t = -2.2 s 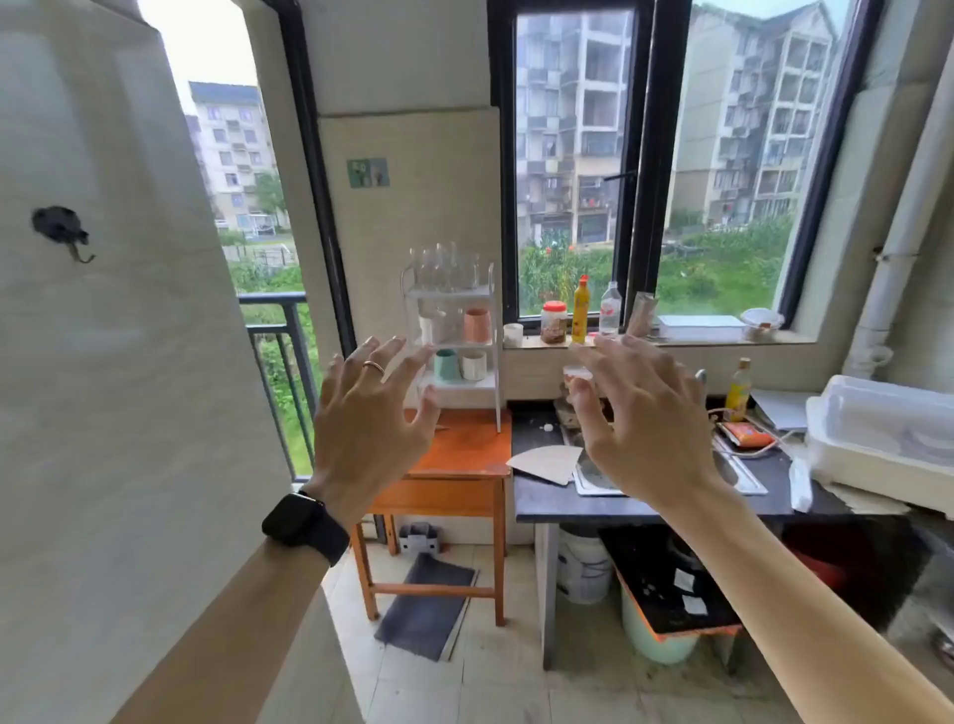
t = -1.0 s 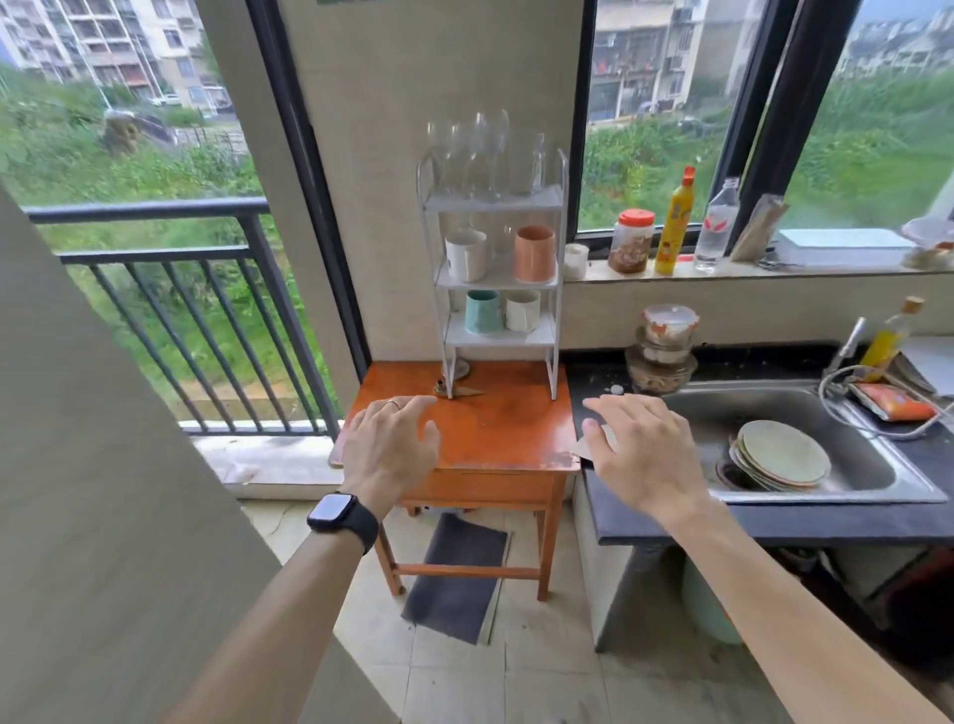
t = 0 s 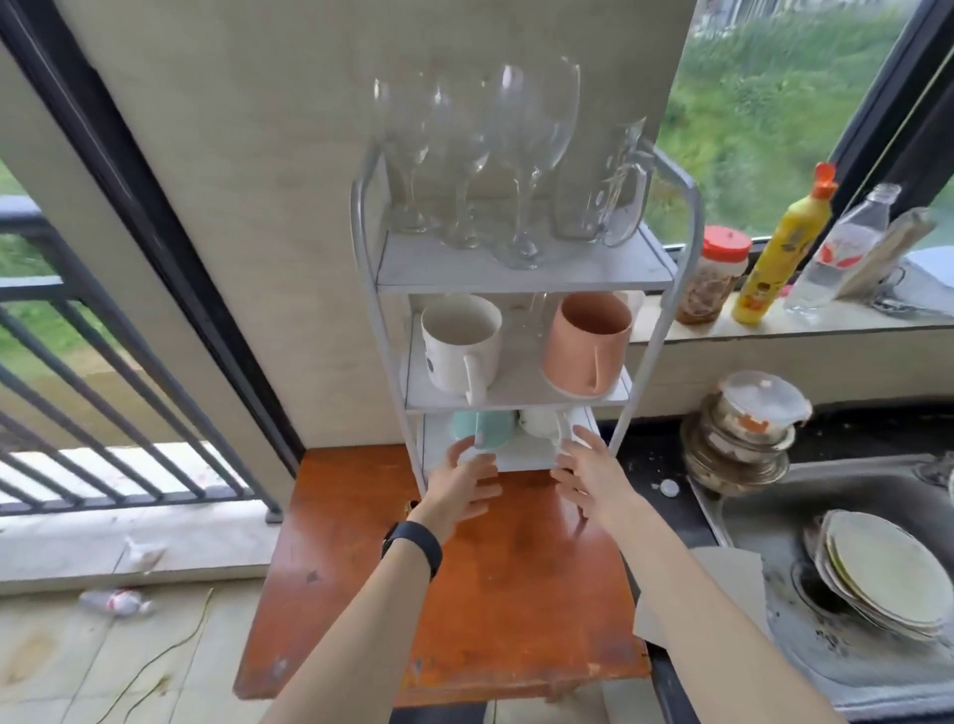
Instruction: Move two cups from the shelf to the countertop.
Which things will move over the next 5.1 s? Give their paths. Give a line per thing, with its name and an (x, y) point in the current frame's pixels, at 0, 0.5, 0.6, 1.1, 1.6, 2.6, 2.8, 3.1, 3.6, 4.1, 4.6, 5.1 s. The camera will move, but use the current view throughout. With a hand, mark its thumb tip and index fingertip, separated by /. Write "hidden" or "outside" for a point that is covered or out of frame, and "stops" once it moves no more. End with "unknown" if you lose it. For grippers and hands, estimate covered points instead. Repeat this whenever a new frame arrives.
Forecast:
teal mug: (483, 427) (484, 428) (483, 434) (530, 504) outside hidden hidden hidden hidden hidden hidden hidden
small white mug: (543, 422) (543, 426) (546, 433) (598, 553) outside hidden hidden hidden hidden hidden hidden hidden
left hand: (492, 455)/(479, 441) (479, 417)/(491, 434) (476, 431)/(492, 451) (525, 526)/(535, 544) outside unknown
right hand: (559, 443)/(566, 427) (560, 415)/(555, 448) (565, 431)/(556, 464) (625, 587)/(597, 603) outside unknown

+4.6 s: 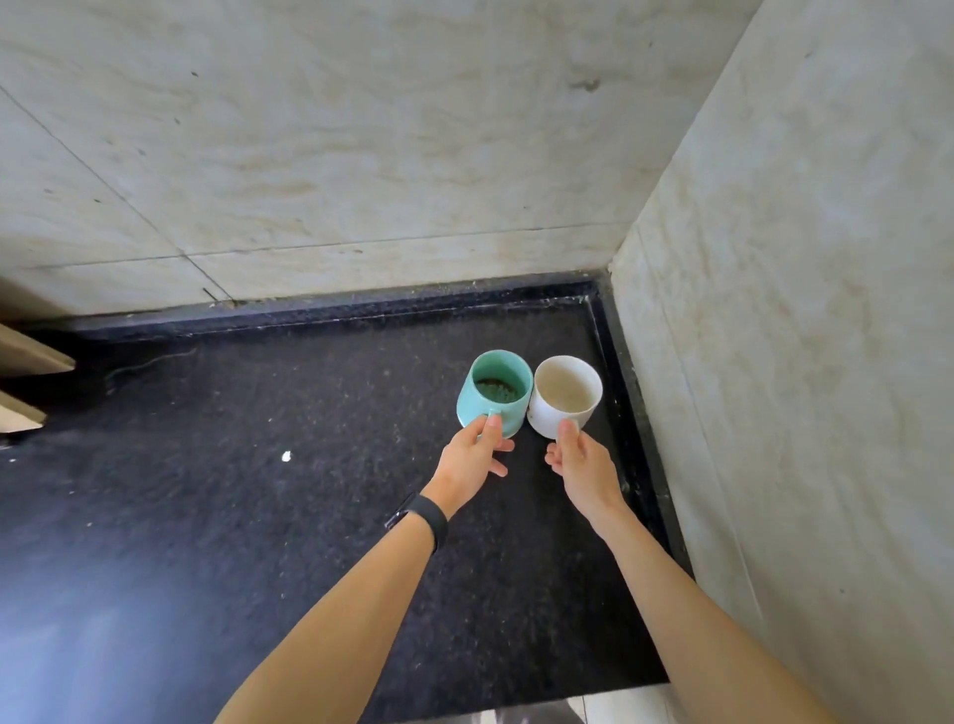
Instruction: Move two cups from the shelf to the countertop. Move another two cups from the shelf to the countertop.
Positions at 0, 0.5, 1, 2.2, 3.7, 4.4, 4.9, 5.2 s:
teal mug: (495, 391) (513, 313) (515, 310) hidden hidden hidden hidden hidden
small white mug: (565, 394) (576, 305) (578, 299) hidden hidden hidden hidden hidden
left hand: (498, 416)/(508, 426) (511, 338)/(521, 352) (515, 335)/(526, 361) unknown
right hand: (563, 418)/(545, 448) (576, 329)/(561, 364) (577, 324)/(564, 348) unknown

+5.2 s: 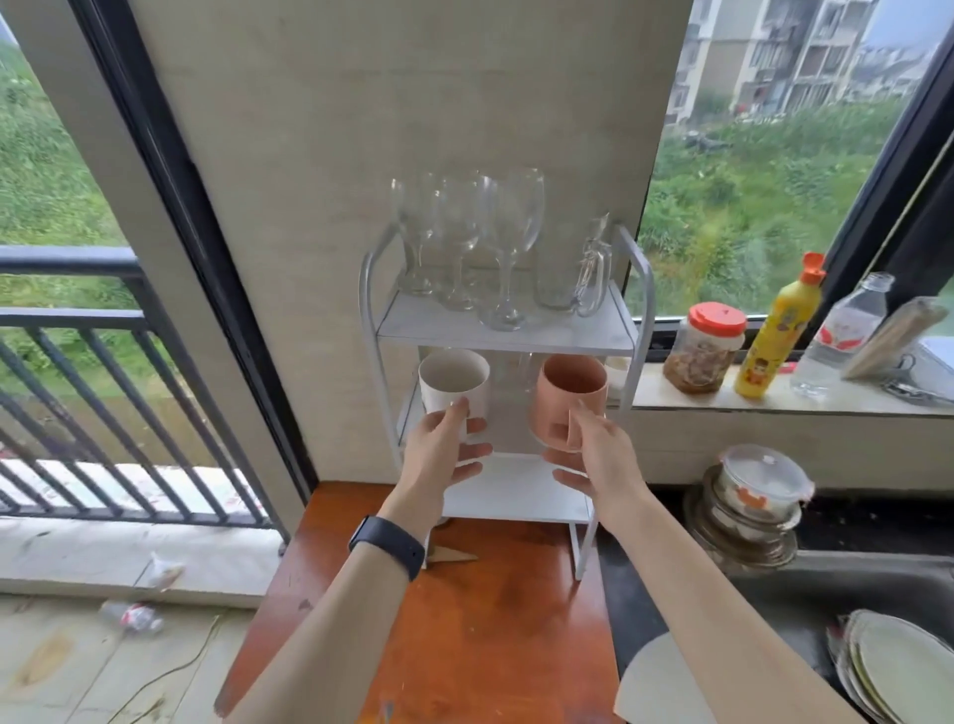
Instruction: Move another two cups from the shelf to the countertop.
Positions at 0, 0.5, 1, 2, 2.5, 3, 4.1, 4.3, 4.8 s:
large white mug: (455, 388) (456, 391) (470, 478) hidden hidden hidden hidden hidden hidden
salmon pink mug: (571, 399) (571, 402) (583, 504) hidden hidden hidden hidden hidden hidden
left hand: (462, 398)/(472, 407) (452, 406)/(472, 428) (467, 514)/(478, 543) unknown
right hand: (573, 403)/(556, 420) (579, 406)/(561, 431) (594, 531)/(583, 576) unknown

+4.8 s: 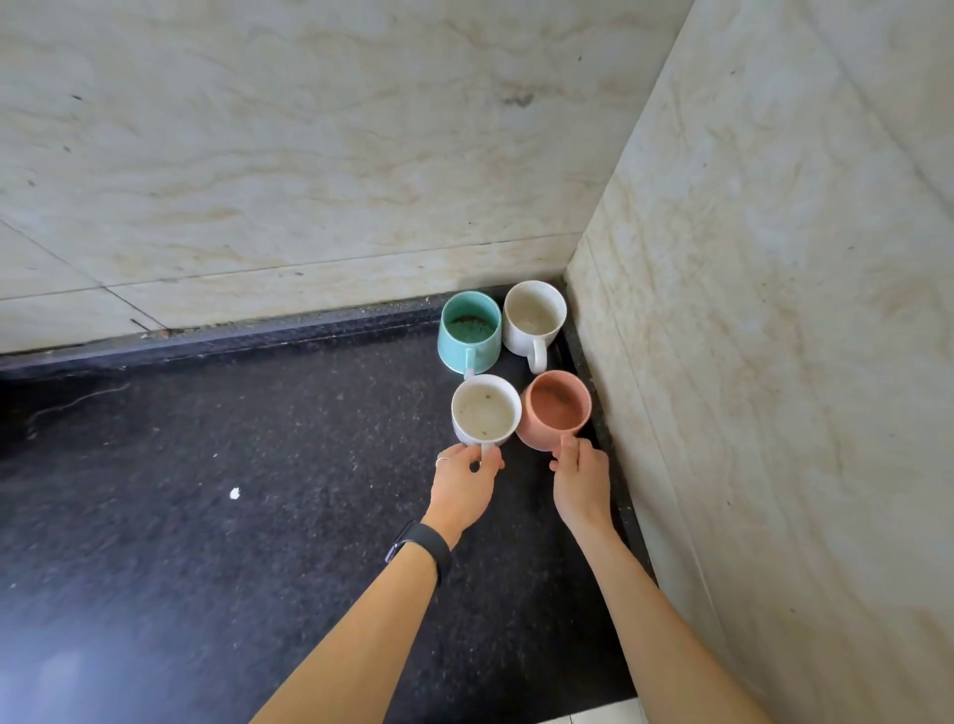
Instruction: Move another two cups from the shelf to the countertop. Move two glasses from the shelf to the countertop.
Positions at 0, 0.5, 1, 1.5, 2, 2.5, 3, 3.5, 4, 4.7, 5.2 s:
left hand: (492, 443)/(503, 464) (499, 447)/(497, 464) (383, 531)/(371, 493) unknown
right hand: (570, 434)/(552, 448) (567, 428)/(557, 446) (478, 519)/(471, 527) unknown

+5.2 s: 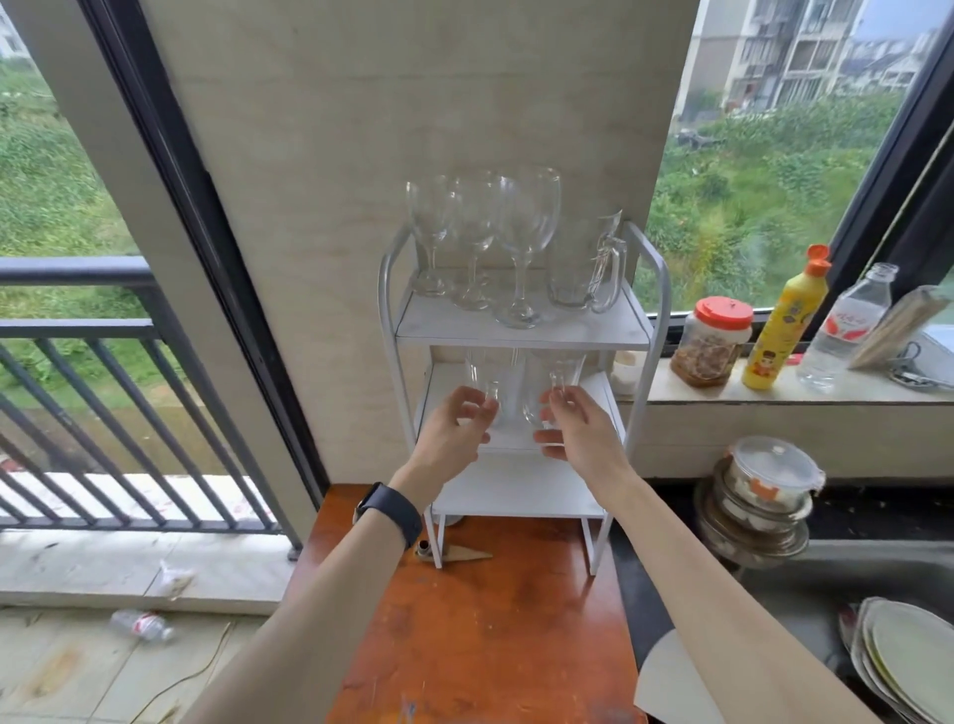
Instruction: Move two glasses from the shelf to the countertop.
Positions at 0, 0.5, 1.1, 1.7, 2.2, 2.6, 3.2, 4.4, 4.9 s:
ribbed glass cup: (490, 379) (493, 378) (491, 417) outside hidden hidden hidden hidden hidden
smooth clear glass cup: (550, 385) (550, 386) (559, 424) outside hidden hidden hidden hidden hidden
left hand: (495, 397)/(489, 401) (498, 377)/(516, 412) (488, 436)/(500, 459) outside unknown
right hand: (555, 390)/(539, 403) (558, 365)/(537, 406) (572, 436)/(565, 484) outside unknown

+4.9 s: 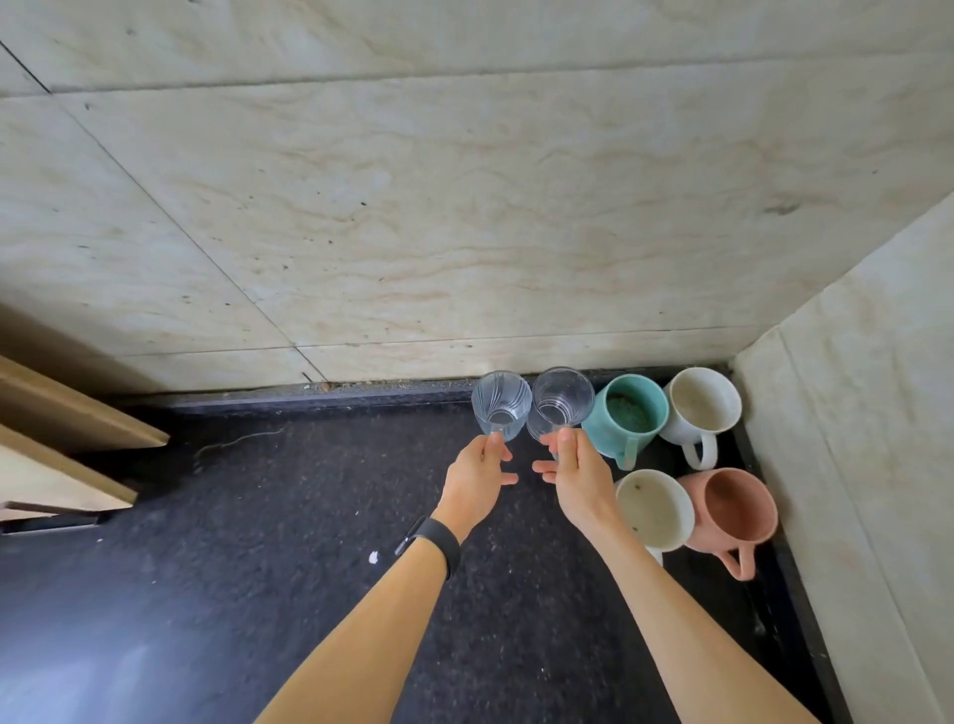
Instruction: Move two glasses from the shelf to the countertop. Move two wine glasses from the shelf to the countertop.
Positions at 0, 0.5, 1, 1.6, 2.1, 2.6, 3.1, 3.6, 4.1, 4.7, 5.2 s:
smooth clear glass cup: (560, 403) (559, 399) (546, 427) hidden hidden hidden hidden hidden hidden hidden hidden
left hand: (498, 432)/(510, 457) (503, 427)/(509, 453) (395, 483)/(398, 470) outside unknown
right hand: (564, 429)/(545, 441) (560, 419)/(546, 438) (530, 500)/(521, 495) outside unknown

